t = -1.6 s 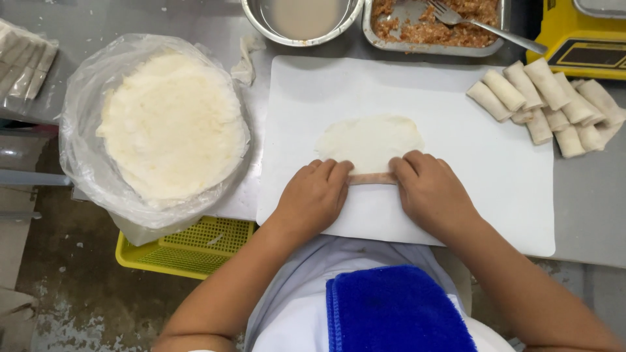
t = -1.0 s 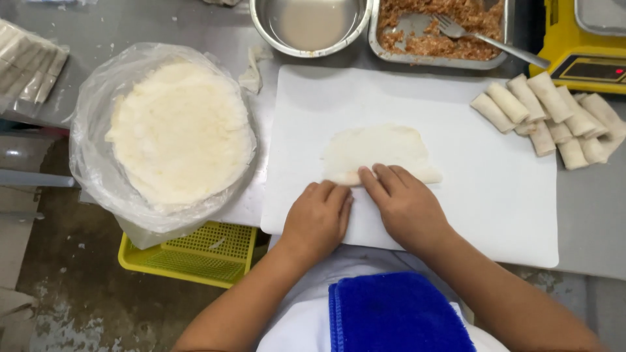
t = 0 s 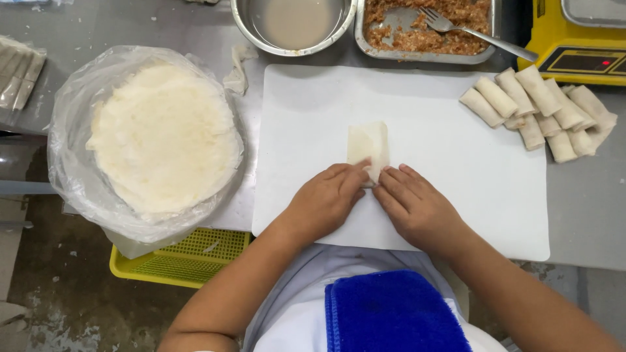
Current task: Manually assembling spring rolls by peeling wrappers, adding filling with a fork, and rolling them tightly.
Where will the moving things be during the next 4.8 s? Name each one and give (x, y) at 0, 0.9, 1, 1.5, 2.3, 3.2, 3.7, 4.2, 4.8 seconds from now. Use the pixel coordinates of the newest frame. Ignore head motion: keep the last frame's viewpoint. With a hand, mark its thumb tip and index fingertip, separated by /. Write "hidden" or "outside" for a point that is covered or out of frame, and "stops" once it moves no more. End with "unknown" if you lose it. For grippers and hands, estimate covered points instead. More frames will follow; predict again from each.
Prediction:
spring roll in a pale wrapper: (369, 156) (368, 147) (371, 150) (363, 182) (359, 196) (359, 203) (358, 201) (364, 193) (363, 191)
left hand: (365, 190)/(368, 181) (366, 172)/(367, 163) (366, 171)/(366, 160) (354, 208)/(364, 193) (343, 214)/(361, 205) (343, 217)/(357, 215) (355, 221)/(359, 208) (352, 200)/(346, 195) (352, 202)/(351, 191)
right hand: (384, 199)/(374, 187) (381, 153)/(373, 145) (380, 144)/(372, 138) (347, 81)/(327, 49) (387, 176)/(368, 150) (450, 190)/(383, 179) (429, 193)/(370, 175) (371, 206)/(370, 199) (369, 206)/(371, 192)

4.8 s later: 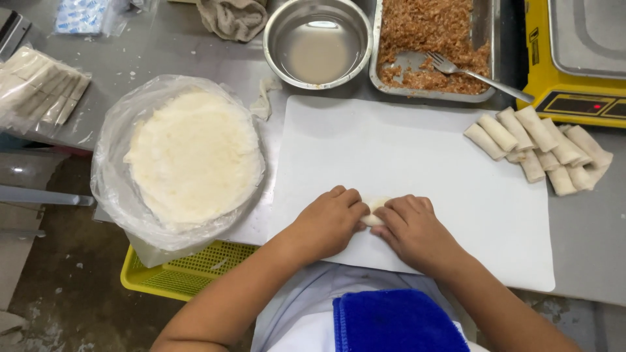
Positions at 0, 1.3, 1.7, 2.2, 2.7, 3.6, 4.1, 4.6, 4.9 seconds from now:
spring roll in a pale wrapper: (373, 213) (372, 214) (411, 228) (579, 140) (574, 139) stops
thin round spring roll wrapper: hidden hidden hidden (197, 152) (194, 156) (419, 196) (415, 208) stops
left hand: (362, 223)/(361, 213) (364, 220)/(367, 204) (367, 228)/(380, 215) (241, 171)/(222, 152) (247, 169)/(222, 143) (370, 177)/(381, 166) (378, 228)/(376, 213) (380, 221)/(369, 228) (386, 223)/(375, 227)
right hand: (377, 228)/(379, 215) (378, 228)/(378, 207) (439, 231)/(425, 214) (585, 184)/(587, 159) (427, 229)/(428, 206) (464, 193)/(465, 170) (386, 239)/(381, 208) (382, 246)/(385, 225) (388, 239)/(383, 234)

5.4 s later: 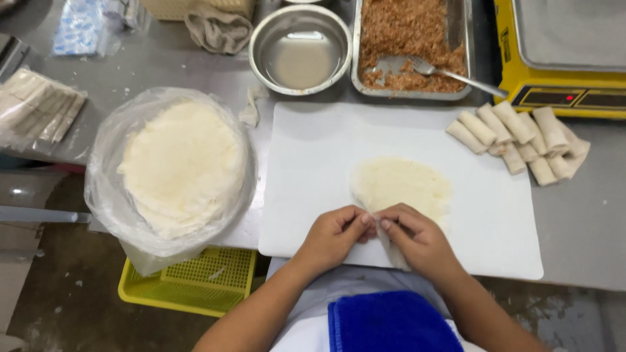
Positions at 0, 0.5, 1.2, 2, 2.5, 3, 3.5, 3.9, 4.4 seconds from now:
thin round spring roll wrapper: (401, 203) (402, 202) (403, 204) (400, 223) (387, 242) (377, 225) (378, 222) (378, 226) (384, 210)
left hand: (371, 213)/(374, 227) (367, 203)/(360, 198) (374, 214)/(362, 200) (382, 222)/(371, 193) (360, 222)/(364, 213) (364, 196)/(368, 189) (359, 181)/(360, 180) (359, 197)/(363, 200) (347, 179)/(349, 188)
right hand: (384, 222)/(375, 217) (378, 218)/(377, 215) (383, 213)/(374, 213) (385, 206)/(380, 198) (399, 209)/(398, 200) (387, 207)/(393, 181) (401, 186)/(400, 179) (385, 195)/(386, 187) (420, 178)/(416, 176)

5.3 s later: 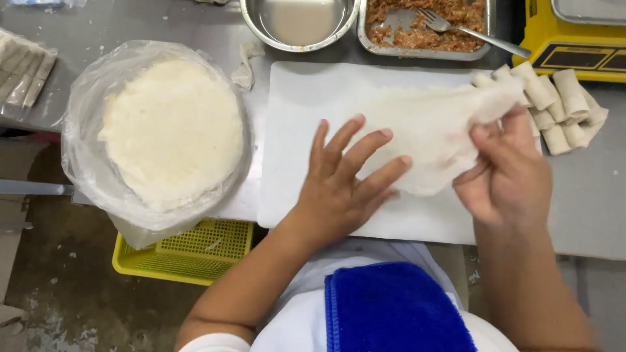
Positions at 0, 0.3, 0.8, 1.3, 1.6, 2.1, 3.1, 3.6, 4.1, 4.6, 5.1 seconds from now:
thin round spring roll wrapper: (430, 135) (377, 154) (377, 154) (377, 154) (377, 154) (377, 154) (381, 146) (371, 150) (375, 147) (377, 141) (388, 142)
metal fork: (471, 32) (471, 32) (465, 37) (461, 12) (459, 19) (431, 180) (457, 44) (454, 19) stops
left hand: (391, 191)/(396, 165) (326, 203)/(331, 210) (407, 227)/(415, 178) (402, 249)/(415, 196) (403, 250)/(419, 204) (351, 202)/(360, 213) (352, 161)/(358, 149) (367, 193)/(368, 183) (352, 168)/(350, 164) (338, 174)/(328, 168) (380, 172)/(382, 164)
right hand: (470, 135)/(486, 95) (452, 224)/(443, 211) (492, 58)/(487, 39) (473, 35)/(466, 25) (477, 39)/(466, 41) (475, 193)/(459, 184) (473, 89)/(456, 74) (387, 193)/(387, 180) (403, 165)/(398, 159) (373, 177)/(353, 157) (412, 179)/(399, 161)

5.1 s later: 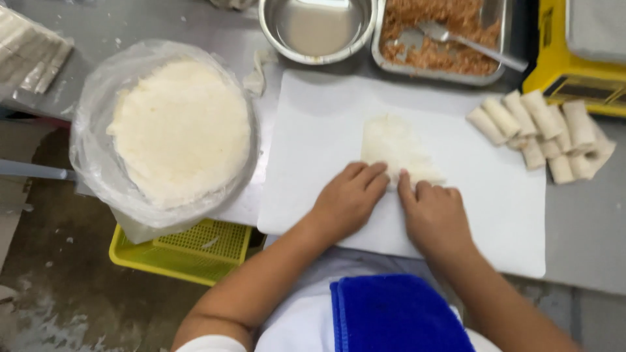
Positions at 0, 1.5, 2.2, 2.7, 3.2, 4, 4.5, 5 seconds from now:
thin round spring roll wrapper: (393, 156) (378, 158) (373, 197) (375, 201) (375, 212) (374, 210) (377, 205) (378, 201)
left hand: (383, 187)/(386, 179) (373, 177)/(372, 169) (368, 220)/(371, 206) (360, 218)/(365, 213) (365, 231)/(365, 227) (366, 232)/(361, 230) (365, 226)/(362, 217) (366, 218)/(367, 210)
right hand: (414, 196)/(402, 177) (389, 174)/(391, 170) (361, 119)/(359, 93) (392, 69)/(371, 65) (417, 193)/(359, 178) (436, 222)/(392, 196) (379, 225)/(381, 221) (380, 220)/(381, 210)

